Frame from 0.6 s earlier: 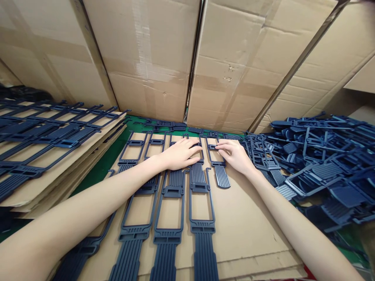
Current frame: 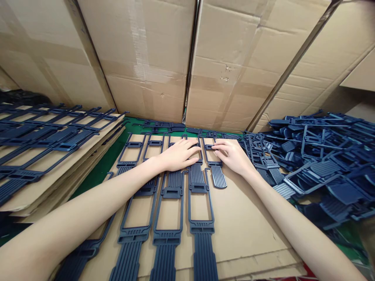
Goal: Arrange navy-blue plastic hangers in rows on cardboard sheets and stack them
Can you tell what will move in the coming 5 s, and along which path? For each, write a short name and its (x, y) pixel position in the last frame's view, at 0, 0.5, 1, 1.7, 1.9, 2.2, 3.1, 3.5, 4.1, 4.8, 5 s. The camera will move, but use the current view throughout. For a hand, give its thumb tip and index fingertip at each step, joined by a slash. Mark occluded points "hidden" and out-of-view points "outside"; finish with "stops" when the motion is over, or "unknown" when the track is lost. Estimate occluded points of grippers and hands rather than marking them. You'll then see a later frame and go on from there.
long navy plastic hanger: (211, 134) (211, 134) (209, 134) (212, 111) (236, 116) (245, 158) (248, 142) (241, 150) (246, 151) (235, 157) (238, 148)
left hand: (198, 160)/(202, 151) (198, 160)/(202, 151) (198, 161)/(199, 152) (198, 161)/(199, 152) (198, 161)/(200, 151) (198, 160)/(200, 151) (199, 158)/(201, 150) (198, 158)/(201, 150) (198, 159)/(203, 151) (201, 150)/(200, 150) (196, 144)/(197, 144)
right hand: (216, 151)/(210, 150) (216, 151)/(210, 149) (212, 134)/(210, 131) (215, 114)/(215, 114) (233, 112)/(239, 113) (232, 140)/(234, 140) (237, 141)/(234, 147) (224, 151)/(221, 148) (223, 154)/(221, 145) (221, 161)/(212, 158) (223, 158)/(212, 159)

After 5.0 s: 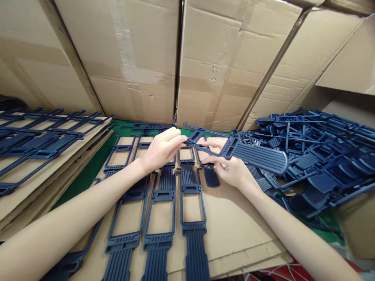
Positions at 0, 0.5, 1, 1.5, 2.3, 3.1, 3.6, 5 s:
long navy plastic hanger: (226, 147) (222, 181) (242, 205) (237, 207) (237, 209) (239, 200) (228, 201) (227, 204)
left hand: (185, 145)/(187, 146) (195, 161)/(202, 149) (194, 180)/(204, 167) (194, 179)/(204, 174) (194, 179)/(202, 164) (195, 178)/(202, 168) (195, 175)/(203, 167) (195, 173)/(203, 168)
right hand: (212, 158)/(202, 159) (216, 154)/(212, 152) (221, 153)/(229, 166) (212, 159)/(218, 170) (209, 162)/(210, 169) (218, 148)/(217, 155) (210, 163)/(209, 165) (204, 170)/(203, 173)

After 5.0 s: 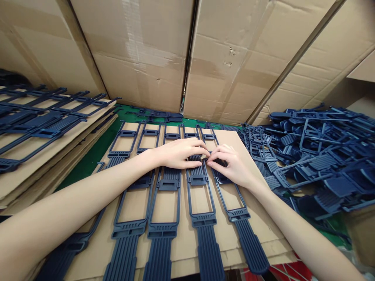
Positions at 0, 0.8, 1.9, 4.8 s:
left hand: (201, 165)/(209, 160) (202, 167)/(210, 165) (205, 171)/(214, 168) (203, 170)/(211, 161)
right hand: (210, 162)/(209, 165) (215, 156)/(216, 161) (217, 159)/(211, 161) (274, 106)/(266, 101)

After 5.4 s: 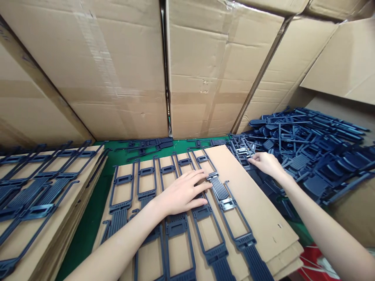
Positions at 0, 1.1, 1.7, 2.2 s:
small navy plastic hanger: (253, 164) (228, 165) stops
right hand: (249, 160)/(252, 163) (228, 158)/(228, 159) (226, 159)/(225, 160) (227, 187)/(227, 187)

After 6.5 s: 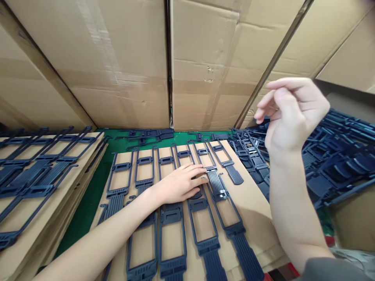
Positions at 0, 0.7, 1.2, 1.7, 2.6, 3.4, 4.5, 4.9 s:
long navy plastic hanger: hidden (266, 185) (266, 185) (266, 185) (272, 173) (252, 194) (256, 191) (255, 197)
right hand: (278, 91)/(269, 90) (239, 158)/(243, 164) (242, 158)/(241, 155) (242, 159)/(244, 157) (256, 147)/(259, 144) (227, 177)/(227, 173) (268, 189)/(259, 196) (266, 195)/(257, 190)

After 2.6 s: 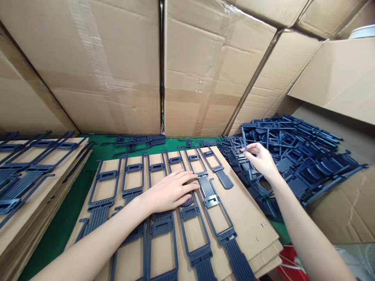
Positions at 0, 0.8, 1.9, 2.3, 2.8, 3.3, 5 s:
long navy plastic hanger: (258, 178) (241, 199) (245, 196) (244, 202) (237, 203) (240, 208) (241, 206)
right hand: (243, 154)/(245, 151) (218, 184)/(218, 179) (255, 193)/(248, 201) (254, 199)/(246, 195) (247, 197)/(242, 194) (249, 204)/(244, 200) (257, 186)/(251, 186)

